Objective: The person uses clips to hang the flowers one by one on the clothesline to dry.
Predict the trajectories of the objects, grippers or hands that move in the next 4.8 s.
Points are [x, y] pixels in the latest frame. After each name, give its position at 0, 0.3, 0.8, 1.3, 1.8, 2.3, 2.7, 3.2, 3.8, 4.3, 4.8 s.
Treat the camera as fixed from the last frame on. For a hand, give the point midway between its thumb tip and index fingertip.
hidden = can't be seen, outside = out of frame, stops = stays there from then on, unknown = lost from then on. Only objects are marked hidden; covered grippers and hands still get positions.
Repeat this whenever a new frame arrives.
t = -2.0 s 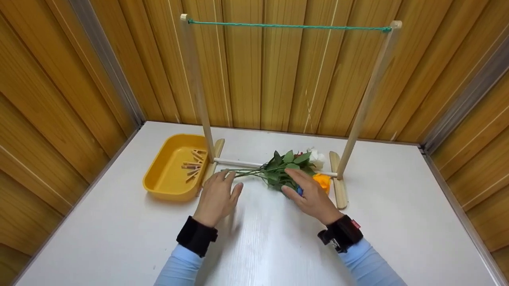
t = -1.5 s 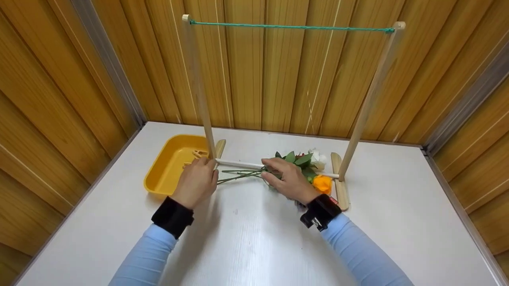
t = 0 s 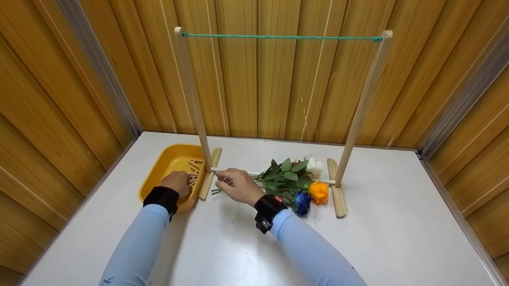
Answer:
large beige clothespin: hidden hidden hidden hidden [196, 168] [224, 176] [246, 187] [260, 198] [261, 202] [261, 204] [258, 200]
left hand: [193, 190] [193, 191] [194, 192] [191, 187] [197, 174] [225, 182] [245, 194] [258, 203] [265, 204] [265, 207] [264, 202]
right hand: [220, 182] [217, 189] [215, 192] [217, 194] [226, 188] [243, 183] [256, 189] [267, 201] [268, 205] [268, 205] [271, 202]

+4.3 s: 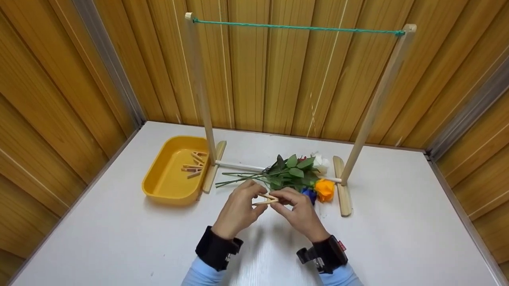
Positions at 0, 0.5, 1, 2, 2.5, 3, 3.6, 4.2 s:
white artificial rose: [293, 165] [293, 165] [293, 165] [293, 165] [291, 164] [291, 162] [292, 158] [304, 172]
large beige clothespin: [266, 199] [264, 195] [263, 191] [250, 184] [250, 183] [249, 182] [246, 181] [244, 181]
left hand: [270, 203] [269, 198] [268, 193] [257, 186] [257, 185] [257, 185] [252, 183] [252, 183]
right hand: [274, 201] [277, 198] [276, 195] [284, 176] [286, 175] [285, 171] [296, 160] [303, 177]

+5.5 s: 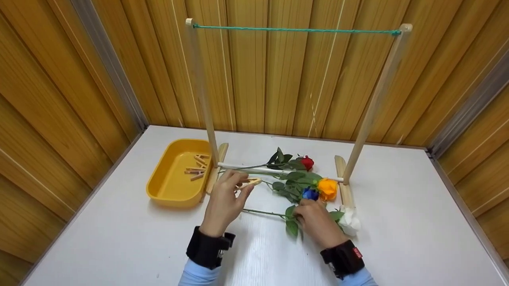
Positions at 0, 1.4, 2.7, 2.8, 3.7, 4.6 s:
white artificial rose: [297, 217] [294, 224] [297, 214] [297, 210] [290, 186] [285, 162]
large beige clothespin: [250, 183] [251, 183] [251, 181] [250, 180] [249, 162] [253, 127]
left hand: [257, 185] [257, 185] [257, 183] [256, 181] [254, 163] [259, 131]
right hand: [299, 221] [284, 219] [285, 212] [286, 208] [291, 184] [287, 153]

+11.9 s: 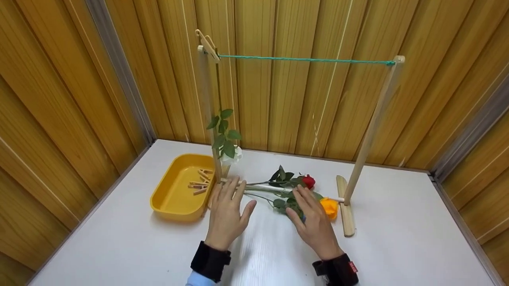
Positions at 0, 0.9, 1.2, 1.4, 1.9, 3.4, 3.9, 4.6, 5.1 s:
small pale pink clothespin: [200, 191] [200, 191] hidden hidden hidden hidden hidden hidden [231, 174]
left hand: [253, 194] [233, 191] [229, 188] [222, 184] [210, 180] [208, 190] [207, 188] [211, 181] [232, 181]
right hand: [295, 203] [266, 203] [257, 197] [251, 192] [242, 183] [227, 192] [227, 195] [245, 193] [259, 189]

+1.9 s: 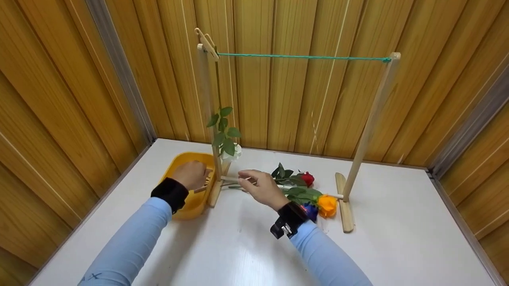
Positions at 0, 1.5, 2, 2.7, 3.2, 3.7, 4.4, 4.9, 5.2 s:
small pale pink clothespin: hidden hidden hidden hidden [231, 171] [255, 180] [274, 209] stops
left hand: [211, 177] [208, 188] [207, 185] [212, 178] [232, 178] [254, 187] [276, 212] stops
right hand: [242, 180] [227, 189] [227, 192] [245, 189] [259, 185] [270, 186] [280, 211] stops

